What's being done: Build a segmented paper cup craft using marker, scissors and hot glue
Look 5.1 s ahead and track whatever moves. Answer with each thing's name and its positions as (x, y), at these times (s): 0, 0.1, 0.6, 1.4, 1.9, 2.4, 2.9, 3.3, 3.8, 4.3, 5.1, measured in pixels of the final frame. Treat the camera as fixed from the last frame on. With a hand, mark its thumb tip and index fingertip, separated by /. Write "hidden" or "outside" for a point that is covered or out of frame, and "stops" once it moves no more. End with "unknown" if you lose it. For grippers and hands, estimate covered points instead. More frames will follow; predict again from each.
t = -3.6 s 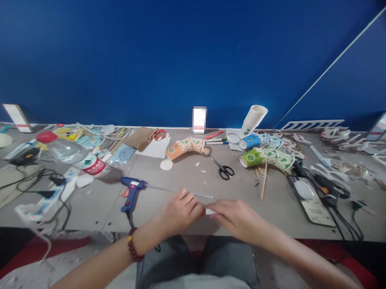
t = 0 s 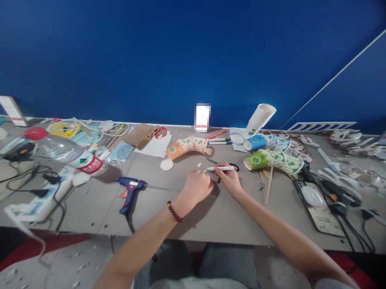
white marker pen: (221, 169) (220, 169) (219, 169) (216, 170) (217, 170) (218, 169) (219, 169) (220, 168) (221, 169) (224, 169) (220, 177)
left hand: (208, 181)/(205, 184) (208, 184)/(204, 186) (206, 185)/(203, 184) (205, 185)/(203, 184) (206, 184)/(203, 185) (206, 184)/(203, 185) (206, 185)/(203, 185) (206, 184)/(203, 185) (205, 184)/(204, 184) (203, 175)/(201, 177) (204, 181)/(204, 182)
right hand: (215, 167)/(215, 168) (214, 167)/(215, 169) (214, 169)/(214, 171) (212, 171)/(212, 173) (213, 170)/(213, 171) (214, 169)/(213, 170) (215, 169)/(215, 170) (215, 169)/(215, 171) (215, 168)/(216, 170) (218, 169)/(221, 170) (212, 179)/(214, 179)

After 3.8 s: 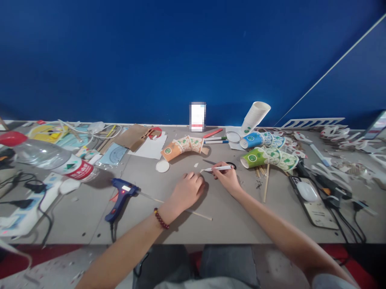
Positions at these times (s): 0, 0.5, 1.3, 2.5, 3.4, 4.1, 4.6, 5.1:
white marker pen: (218, 169) (221, 169) (218, 178) (228, 157) (229, 160) stops
blue hot glue gun: (124, 192) (124, 192) (124, 192) (123, 194) (127, 184) (190, 181) (199, 183) (206, 178)
left hand: (203, 184)/(201, 184) (200, 175)/(199, 177) (202, 182)/(201, 182) (122, 213)/(111, 213) (125, 206)/(118, 204) (186, 205)/(182, 203) (197, 211)/(192, 202) (171, 158)/(164, 147)
right hand: (212, 168)/(213, 170) (216, 169)/(218, 170) (210, 179)/(212, 179) (231, 160)/(227, 156) (212, 173)/(208, 168) (189, 210)/(183, 191) (190, 195)/(187, 191) (195, 186)/(192, 182)

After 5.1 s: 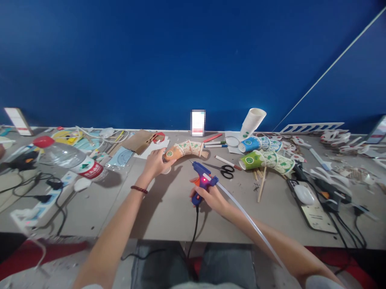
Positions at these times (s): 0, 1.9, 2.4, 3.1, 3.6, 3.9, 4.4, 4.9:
blue hot glue gun: (204, 179) (209, 169) (210, 162) (210, 164) (208, 174) (210, 176) (217, 163) (202, 164)
orange segmented paper cup craft: (184, 149) (151, 161) (161, 175) (163, 173) (169, 176) (170, 178) (174, 175) (171, 171)
left hand: (173, 160)/(167, 150) (139, 145)/(153, 145) (162, 150)/(176, 152) (164, 150)/(179, 156) (169, 155)/(184, 161) (168, 154)/(184, 162) (169, 154)/(185, 160) (162, 152)/(174, 157)
right hand: (194, 187)/(192, 183) (202, 177)/(199, 175) (203, 166)/(200, 168) (202, 170)/(201, 170) (200, 183)/(198, 181) (202, 184)/(199, 184) (210, 170)/(207, 172) (196, 174)/(195, 175)

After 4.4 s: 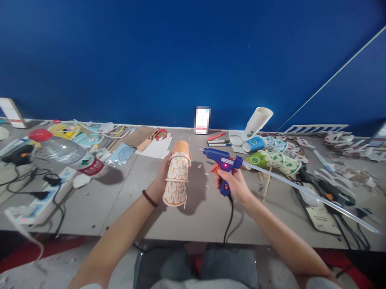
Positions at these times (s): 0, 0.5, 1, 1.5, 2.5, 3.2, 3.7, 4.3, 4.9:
blue hot glue gun: (224, 162) (210, 163) (208, 166) (208, 165) (209, 167) (208, 167) stops
left hand: (173, 151)/(189, 158) (166, 150)/(178, 155) stops
right hand: (217, 169)/(213, 171) (203, 173)/(202, 174) (200, 174)/(203, 178) (201, 174)/(204, 179) (201, 175)/(203, 178) (202, 176)/(203, 179) (201, 177)/(204, 180) stops

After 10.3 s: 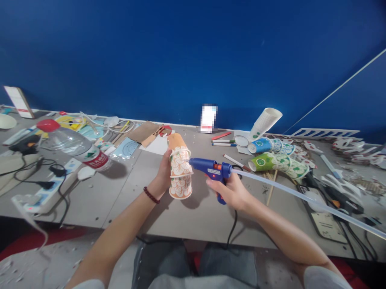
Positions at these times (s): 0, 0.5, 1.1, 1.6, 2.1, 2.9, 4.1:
right hand: (206, 180)/(206, 180) (206, 181)/(207, 182) (206, 182)/(210, 186) stops

